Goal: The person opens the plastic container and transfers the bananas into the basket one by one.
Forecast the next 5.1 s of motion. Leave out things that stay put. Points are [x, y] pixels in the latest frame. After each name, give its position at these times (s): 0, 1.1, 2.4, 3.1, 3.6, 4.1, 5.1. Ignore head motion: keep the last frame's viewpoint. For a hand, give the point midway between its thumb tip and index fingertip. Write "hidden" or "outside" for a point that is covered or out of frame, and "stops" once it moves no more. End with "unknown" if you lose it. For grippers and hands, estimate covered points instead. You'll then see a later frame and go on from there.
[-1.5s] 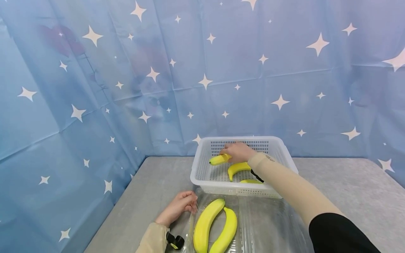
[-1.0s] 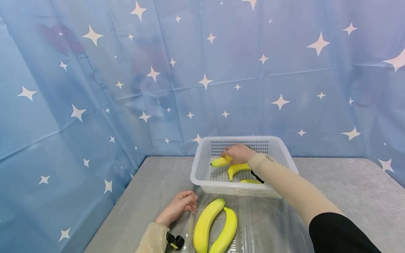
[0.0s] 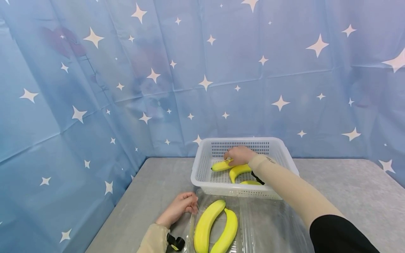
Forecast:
right hand: [231, 164] [226, 151] [225, 210] [226, 239] [230, 244] [231, 247] [232, 243]

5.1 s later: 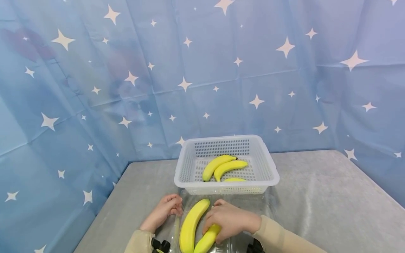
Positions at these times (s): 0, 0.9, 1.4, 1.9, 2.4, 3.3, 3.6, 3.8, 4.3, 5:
yellow banana: [212, 233] [210, 232] [211, 232] [211, 229] [213, 227] [213, 227] [213, 226] [213, 226] [213, 223] [214, 223]
right hand: [216, 239] [212, 238] [212, 238] [213, 235] [214, 232] [214, 231] [215, 231] [215, 230] [216, 226] [217, 226]

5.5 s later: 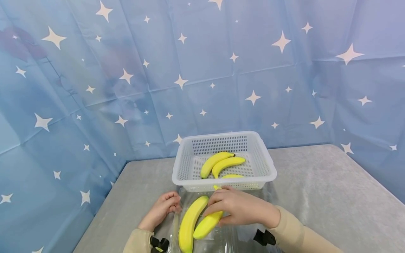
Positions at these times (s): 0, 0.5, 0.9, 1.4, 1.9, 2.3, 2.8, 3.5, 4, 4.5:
yellow banana: [213, 219] [215, 217] [216, 214] [218, 210] [220, 205] [221, 202] [222, 199] [228, 191] [231, 187] [232, 184]
right hand: [216, 222] [217, 221] [219, 219] [221, 215] [223, 208] [224, 206] [226, 203] [232, 195] [235, 191] [237, 187]

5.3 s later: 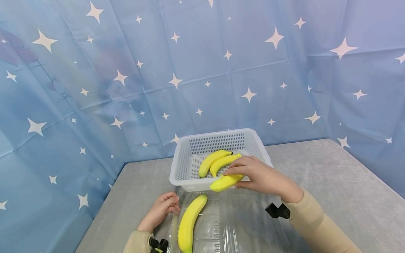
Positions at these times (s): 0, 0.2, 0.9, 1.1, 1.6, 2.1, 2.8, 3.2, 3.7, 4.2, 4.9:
yellow banana: [232, 179] [232, 178] [234, 176] [234, 174] [236, 172] [237, 169] [236, 168] [235, 168] [233, 164] [230, 159] [229, 153]
right hand: [236, 182] [236, 182] [237, 179] [237, 178] [238, 175] [241, 171] [239, 170] [239, 170] [237, 166] [235, 161] [234, 156]

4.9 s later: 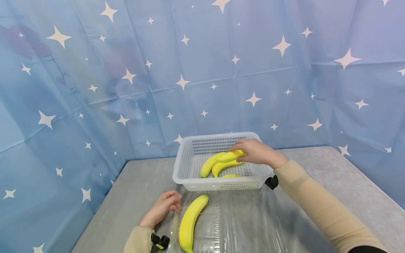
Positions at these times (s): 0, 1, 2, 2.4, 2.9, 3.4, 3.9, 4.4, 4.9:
yellow banana: [232, 155] [231, 147] [227, 148] [226, 149] [221, 151] [217, 152] [214, 152] [211, 152] [207, 153]
right hand: [238, 157] [235, 150] [231, 150] [231, 151] [225, 152] [221, 153] [219, 154] [215, 154] [212, 154]

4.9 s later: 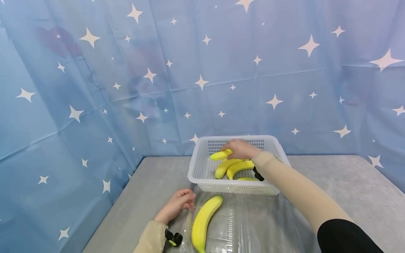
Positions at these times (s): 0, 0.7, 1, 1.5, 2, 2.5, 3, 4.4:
yellow banana: [223, 154] [220, 157] [218, 159] [218, 161] [217, 163] [217, 164] [216, 164] [212, 169]
right hand: [228, 156] [225, 159] [223, 160] [223, 161] [223, 163] stops

